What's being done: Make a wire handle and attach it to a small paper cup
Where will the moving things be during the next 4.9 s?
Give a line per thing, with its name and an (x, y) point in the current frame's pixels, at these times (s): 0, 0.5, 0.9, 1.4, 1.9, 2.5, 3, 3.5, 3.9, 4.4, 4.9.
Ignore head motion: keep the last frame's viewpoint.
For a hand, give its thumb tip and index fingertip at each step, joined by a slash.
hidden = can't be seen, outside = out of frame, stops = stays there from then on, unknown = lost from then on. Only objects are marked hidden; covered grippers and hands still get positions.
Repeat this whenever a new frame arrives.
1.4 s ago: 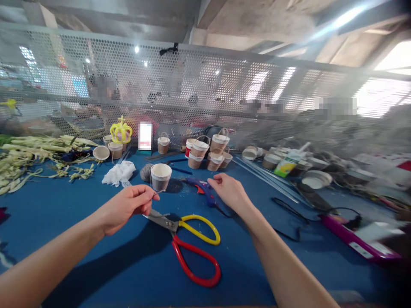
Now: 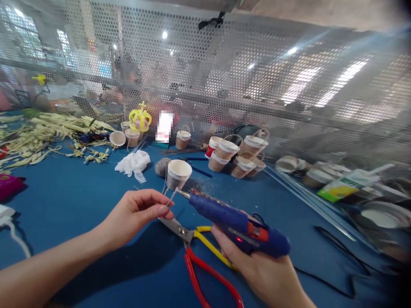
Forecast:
blue hot glue gun: (238, 226) (240, 227) (240, 227) (237, 234) (242, 231) (242, 233) (236, 237) (241, 231) (251, 220) (255, 229) (238, 234)
grey yarn-wrapped wire handle: (167, 205) (168, 206) (168, 205) (167, 206) (168, 206) (167, 206) (168, 206) (165, 203) (162, 205) (155, 202) (157, 201)
left hand: (172, 208)/(171, 207) (173, 210)/(172, 209) (171, 209)/(170, 208) (172, 209)/(172, 210) (171, 210)/(172, 210) (170, 212)/(170, 210) (171, 214)/(170, 210) (169, 207)/(167, 208) (163, 193)/(162, 196) (155, 191)/(156, 189) (164, 194)/(158, 201)
right hand: (212, 230)/(212, 226) (216, 229)/(215, 225) (215, 228)/(218, 235) (215, 232)/(211, 232) (216, 231)/(214, 235) (216, 232)/(217, 243) (213, 235)/(214, 241) (216, 229)/(213, 232) (220, 226)/(223, 244) (221, 233)/(227, 258) (210, 235)/(207, 237)

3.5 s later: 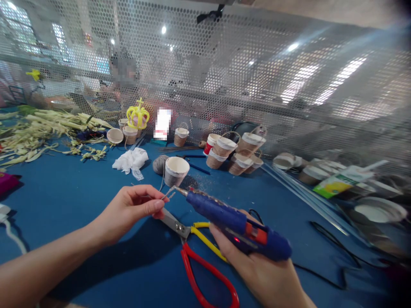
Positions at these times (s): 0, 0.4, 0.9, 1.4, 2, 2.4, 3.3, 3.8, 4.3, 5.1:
blue hot glue gun: (237, 226) (246, 215) (250, 224) (234, 229) (228, 228) (228, 228) (224, 231) (224, 231) (226, 231) (228, 232)
grey yarn-wrapped wire handle: (162, 199) (159, 201) (152, 198) (154, 197) (156, 206) stops
left hand: (166, 203)/(164, 204) (160, 189)/(159, 192) (153, 187)/(154, 185) (161, 190)/(156, 197) stops
right hand: (213, 224)/(210, 227) (217, 221)/(219, 239) (217, 228)/(223, 252) (206, 230)/(203, 232) (203, 232)/(200, 227) (204, 226)/(201, 232) (205, 229)/(208, 247) (205, 228)/(206, 245) (208, 227)/(200, 234) (206, 233)/(205, 240)

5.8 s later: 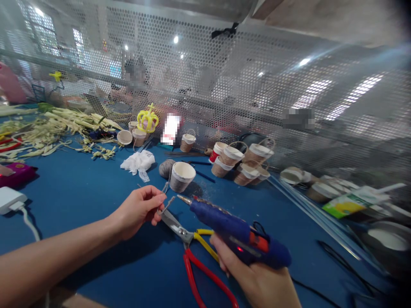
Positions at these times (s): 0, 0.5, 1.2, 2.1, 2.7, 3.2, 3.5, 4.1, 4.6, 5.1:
blue hot glue gun: (238, 233) (229, 225) (250, 197) (239, 205) (246, 198) (243, 196) (243, 196) (245, 196) stops
grey yarn-wrapped wire handle: (163, 210) (162, 210) (163, 175) (187, 163) (188, 170) (187, 171) (181, 169) (188, 159) stops
left hand: (169, 194)/(162, 201) (169, 192)/(162, 199) (172, 175)/(168, 171) (192, 161)/(193, 163) (193, 169)/(194, 172) (189, 170)/(191, 173) (184, 167)/(186, 171) (196, 157)/(194, 152) (186, 157)/(182, 159) (185, 159)/(182, 161)
right hand: (212, 241)/(214, 253) (209, 231)/(212, 253) (247, 202)/(250, 212) (247, 213)/(246, 205) (251, 211)/(256, 201) (252, 213)/(251, 216) (251, 209)/(252, 215) (199, 163)/(197, 165) (194, 161)/(193, 163) (194, 165)/(192, 167)

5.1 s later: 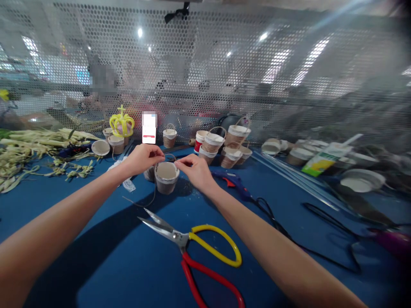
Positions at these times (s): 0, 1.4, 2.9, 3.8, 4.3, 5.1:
grey yarn-wrapped wire handle: (168, 155) (175, 171) (213, 241) (212, 236) (182, 194) (182, 193)
small grey paper cup with white lace trim: (166, 177) (171, 199) (178, 295) (178, 289) (172, 226) (171, 223)
left hand: (165, 159)/(163, 161) (171, 222)/(169, 170) outside/(202, 295) outside/(200, 269) (168, 262)/(179, 197) (173, 262)/(172, 187)
right hand: (176, 162)/(175, 165) (189, 184)/(190, 186) (174, 238)/(168, 242) (172, 237)/(166, 228) (196, 220)/(198, 223) (194, 217)/(203, 225)

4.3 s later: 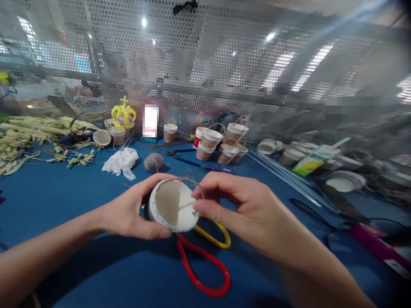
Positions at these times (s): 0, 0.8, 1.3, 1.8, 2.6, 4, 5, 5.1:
grey yarn-wrapped wire handle: (183, 179) (184, 177) (185, 192) (184, 205) (191, 213) (184, 210) (181, 211) (181, 211)
small grey paper cup with white lace trim: (173, 205) (173, 202) (176, 206) (176, 217) stops
left hand: (169, 236)/(180, 182) (173, 234)/(174, 172) (184, 235)/(179, 192) (167, 237)/(177, 216) (167, 232)/(166, 230) (166, 232)/(163, 229) (168, 235)/(162, 232) (168, 236)/(162, 232)
right hand: (195, 199)/(197, 202) (194, 196)/(201, 204) (187, 204)/(183, 193) (187, 209)/(179, 198) (188, 204)/(181, 203) (190, 196)/(184, 202) stops

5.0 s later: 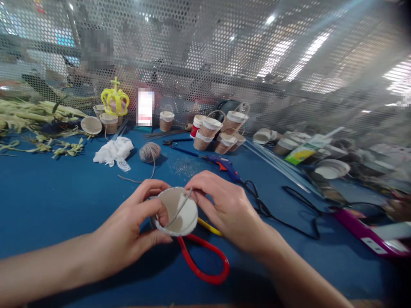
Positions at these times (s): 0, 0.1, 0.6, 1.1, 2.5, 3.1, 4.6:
grey yarn-wrapped wire handle: (183, 204) (182, 204) (183, 203) (180, 204) (178, 207) (185, 223) (181, 222)
small grey paper cup with white lace trim: (175, 211) (175, 211) (176, 213) (177, 215) (177, 212) (179, 223) (178, 224)
left hand: (169, 228)/(163, 227) (169, 230)/(162, 227) (170, 232)/(163, 228) (169, 232)/(164, 229) (171, 227)/(165, 224) (175, 257)/(177, 192) (178, 248)/(169, 247)
right hand: (190, 189)/(185, 195) (190, 188)/(185, 194) (189, 188)/(185, 195) (189, 189)/(183, 195) (187, 194)/(182, 197) (188, 201)/(184, 205) (187, 201)/(181, 206)

